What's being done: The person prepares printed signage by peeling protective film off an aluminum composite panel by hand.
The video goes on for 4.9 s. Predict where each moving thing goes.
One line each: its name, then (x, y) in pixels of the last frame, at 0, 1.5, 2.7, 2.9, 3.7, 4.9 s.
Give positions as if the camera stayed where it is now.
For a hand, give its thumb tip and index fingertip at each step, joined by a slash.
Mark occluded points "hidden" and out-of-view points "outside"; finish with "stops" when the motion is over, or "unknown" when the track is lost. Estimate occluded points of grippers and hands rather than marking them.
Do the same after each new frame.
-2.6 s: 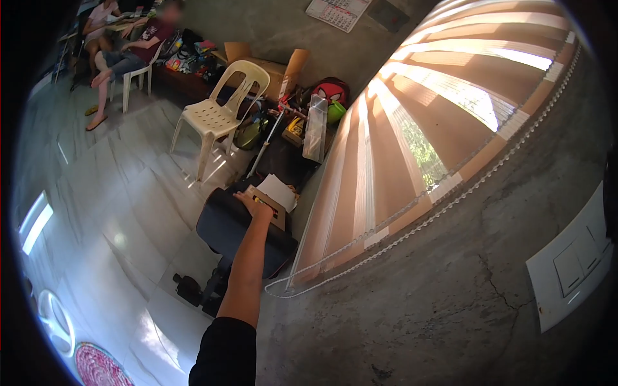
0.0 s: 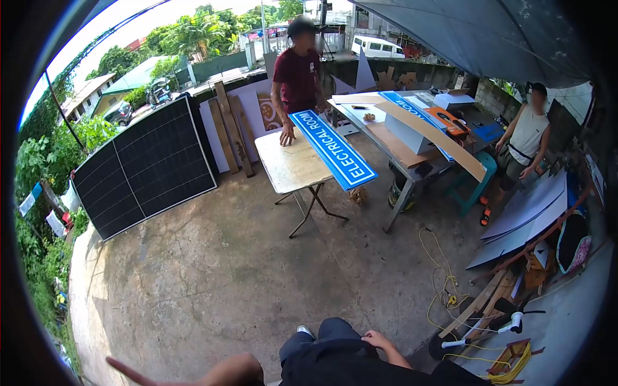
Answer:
long brown paper-backed sheet: (435, 135) (435, 135) (426, 139) (426, 139) (431, 144) (421, 128)

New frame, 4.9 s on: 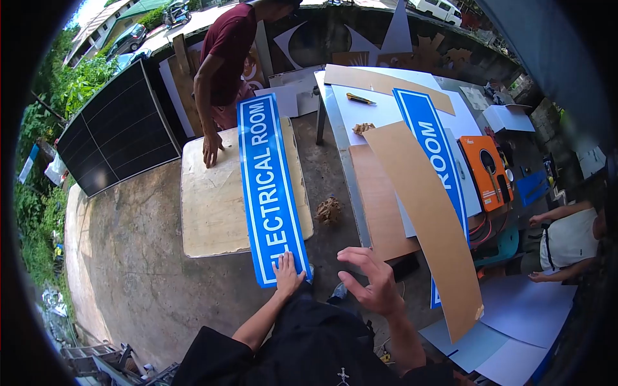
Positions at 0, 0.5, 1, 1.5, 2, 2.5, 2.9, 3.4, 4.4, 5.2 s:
left hand: (304, 271)/(289, 251) (299, 274)/(289, 253) (271, 169)/(261, 151) (268, 290)/(259, 285) (239, 328)/(240, 329) (189, 341)/(191, 341) (174, 312)/(176, 312) (136, 266)/(138, 268) (148, 114)/(148, 115) (217, 37)/(219, 30)
right hand: (345, 270)/(346, 258) (331, 304)/(334, 301) (407, 343)/(410, 342) (384, 329)/(385, 329) (353, 302)/(354, 302) (178, 215)/(185, 193) (183, 236)/(195, 214) (179, 215)/(191, 204) (187, 129)/(191, 133) (236, 82)/(238, 85)

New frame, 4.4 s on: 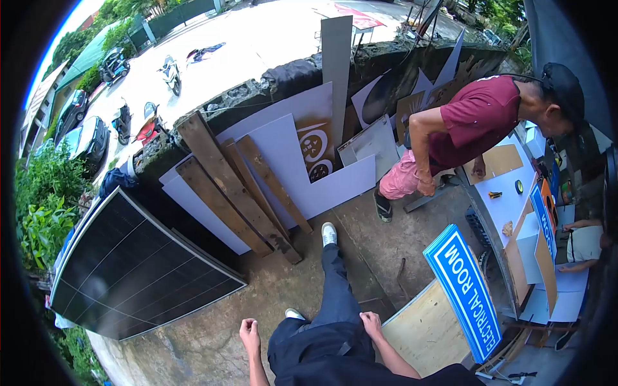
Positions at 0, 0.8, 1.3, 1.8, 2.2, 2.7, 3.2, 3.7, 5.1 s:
left hand: (255, 322)/(255, 323) (280, 111)/(279, 95) (275, 121)/(275, 103) (296, 138)/(287, 123) (230, 299)/(231, 303) (248, 352)/(249, 352) (284, 329)/(283, 329) (217, 350)/(213, 350) (233, 157)/(217, 151)
right hand: (359, 313)/(362, 312) (373, 205)/(374, 208) (384, 212)/(386, 216) (370, 247)/(367, 249) (346, 321)/(348, 321) (328, 333)/(328, 325) outside (332, 365)/(331, 361) (275, 128)/(269, 120)

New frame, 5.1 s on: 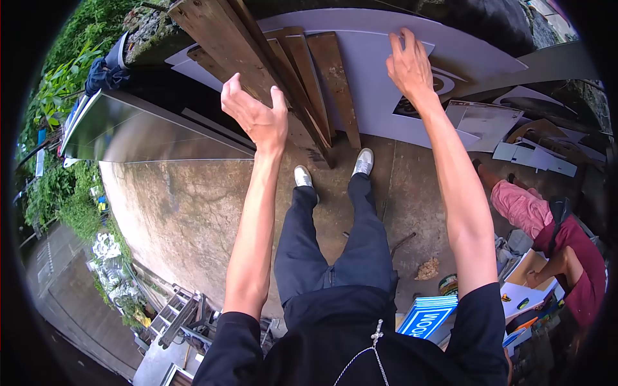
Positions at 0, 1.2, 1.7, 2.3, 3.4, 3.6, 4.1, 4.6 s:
left hand: (279, 86)/(244, 71) (341, 126)/(339, 91) (325, 241)/(329, 237) (273, 248)/(271, 245) (347, 381)/(348, 380) outside outside outside
right hand: (393, 56)/(390, 35) (423, 176)/(433, 160) (359, 318)/(365, 316) (295, 337)/(301, 339) (310, 368)/(311, 365) (323, 367)/(322, 366) (366, 370)/(364, 368) outside

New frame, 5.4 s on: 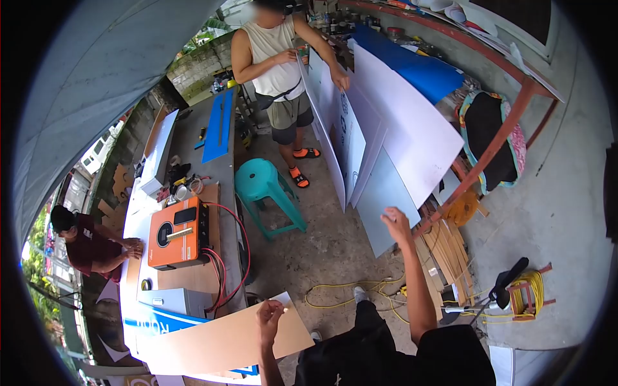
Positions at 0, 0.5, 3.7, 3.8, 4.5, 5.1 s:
aluminum composite panel with printed film: (351, 137) (346, 143) hidden hidden hidden outside
left hand: (282, 308)/(281, 306) (335, 308)/(329, 304) unknown
right hand: (381, 216)/(386, 210) (355, 130)/(358, 130) unknown

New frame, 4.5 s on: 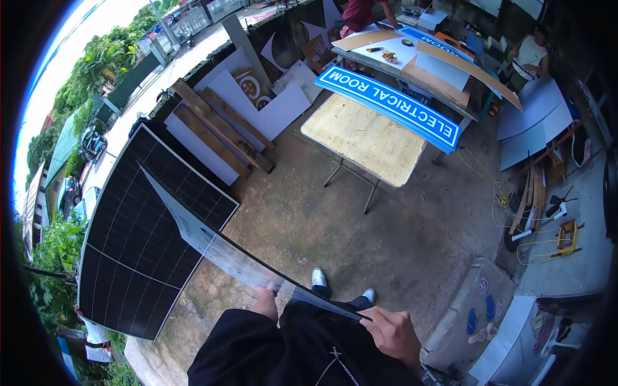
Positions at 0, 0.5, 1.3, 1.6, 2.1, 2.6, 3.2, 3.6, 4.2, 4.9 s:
long brown paper-backed sheet: (471, 69) (471, 69) (471, 69) (471, 69) (471, 69) (471, 69) (471, 69) (471, 69) (481, 67) (436, 106)
aluminum composite panel with printed film: (241, 262) (325, 160) (359, 129) (359, 119) (363, 107) (390, 103) (427, 117) (424, 131) (422, 126) (411, 107)
left hand: (251, 278)/(262, 271) (246, 217)/(255, 218) (297, 165)/(296, 171) (312, 164)/(306, 169) (323, 158)/(312, 160) (336, 125)/(328, 121) (461, 91)/(460, 93) (484, 87)/(480, 89) (465, 67)/(464, 66) (404, 83)/(404, 86)
right hand: (369, 323)/(368, 317) (403, 224)/(406, 232) (418, 226)/(412, 235) (428, 219)/(428, 231) (406, 196)/(420, 204) (397, 171)/(422, 165) (409, 157)/(435, 159) (408, 158)/(430, 162) (408, 157)/(430, 162) (453, 166)/(444, 163)

